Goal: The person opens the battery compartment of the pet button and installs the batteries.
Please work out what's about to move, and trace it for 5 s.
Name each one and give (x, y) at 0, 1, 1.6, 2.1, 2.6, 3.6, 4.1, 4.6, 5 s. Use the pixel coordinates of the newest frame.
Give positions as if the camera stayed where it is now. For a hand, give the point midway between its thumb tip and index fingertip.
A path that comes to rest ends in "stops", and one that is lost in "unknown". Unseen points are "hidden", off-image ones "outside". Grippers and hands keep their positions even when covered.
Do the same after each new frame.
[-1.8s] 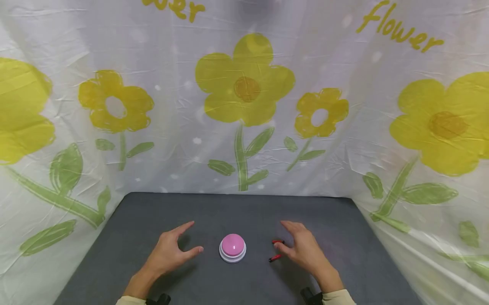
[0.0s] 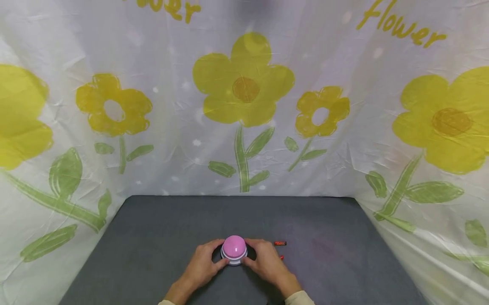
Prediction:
pink and white pet button: (234, 249) (230, 227) (231, 232) (231, 239) (232, 250) (231, 253) stops
white battery cover: hidden hidden (232, 225) (232, 231) (232, 243) stops
left hand: (224, 250) (213, 226) (217, 228) (218, 236) (218, 248) (218, 252) stops
right hand: (238, 248) (237, 230) (238, 231) (238, 237) (238, 248) (237, 241) (228, 243) stops

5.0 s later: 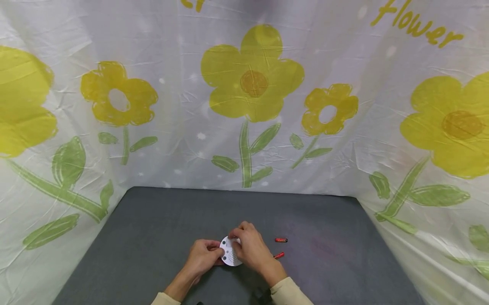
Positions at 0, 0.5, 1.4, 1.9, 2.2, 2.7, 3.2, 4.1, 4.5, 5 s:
white battery cover: (232, 241) (239, 235) (306, 249) (305, 254) (306, 254) hidden hidden hidden (310, 255) (310, 255)
red and black battery: (280, 240) (280, 240) (280, 240) (280, 240) (280, 240) (280, 240) (279, 240) (270, 228) (257, 227) (242, 235)
right hand: (228, 239) (239, 230) (301, 244) (302, 249) (301, 247) (287, 238) (277, 240) (266, 230) (253, 228) (240, 235)

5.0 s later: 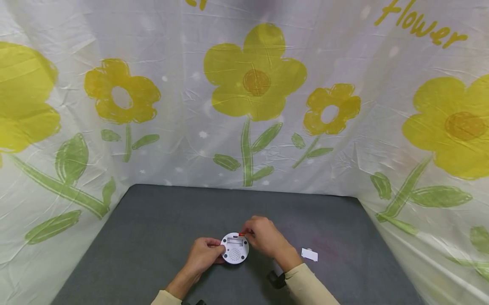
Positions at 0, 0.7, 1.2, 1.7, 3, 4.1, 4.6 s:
red and black battery: (243, 234) (236, 240) stops
right hand: (240, 233) (232, 240) (238, 234) (239, 237) (242, 238) (270, 246) (272, 253)

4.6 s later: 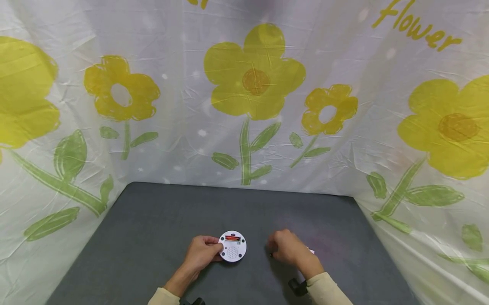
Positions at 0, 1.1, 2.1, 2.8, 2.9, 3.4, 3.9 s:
red and black battery: hidden (267, 245) (237, 232) hidden hidden hidden (233, 242)
right hand: (270, 250) (267, 246) (233, 233) (224, 237) (224, 237) (225, 240) (230, 230)

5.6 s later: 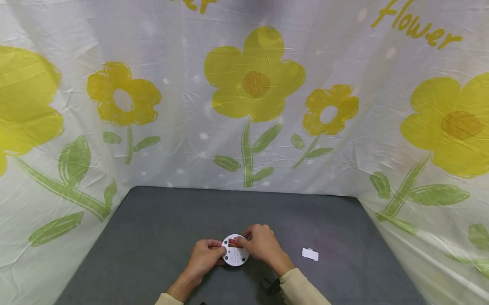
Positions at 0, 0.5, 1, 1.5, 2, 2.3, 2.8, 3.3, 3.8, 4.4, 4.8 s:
white battery cover: (310, 254) (310, 254) (308, 253) (307, 252) (308, 251) (306, 251) (303, 248) (291, 239) (279, 231) (268, 227) (259, 224)
right hand: (236, 240) (261, 235) (293, 244) (302, 252) (306, 253) (304, 253) (300, 249) (289, 241) (277, 234) (266, 227) (257, 224)

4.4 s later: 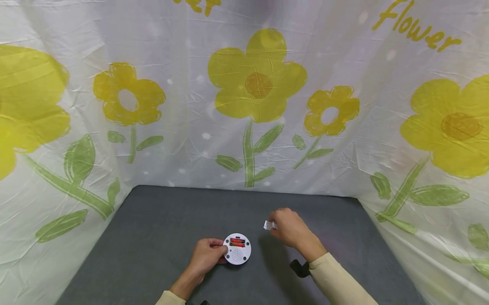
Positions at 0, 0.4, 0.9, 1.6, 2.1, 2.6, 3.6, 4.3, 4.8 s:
white battery cover: (270, 225) (261, 223) (250, 224) (242, 230) (237, 234) (236, 239) stops
right hand: (267, 226) (258, 223) (248, 224) (240, 230) (236, 234) (233, 238) (234, 236) (237, 233) (238, 237)

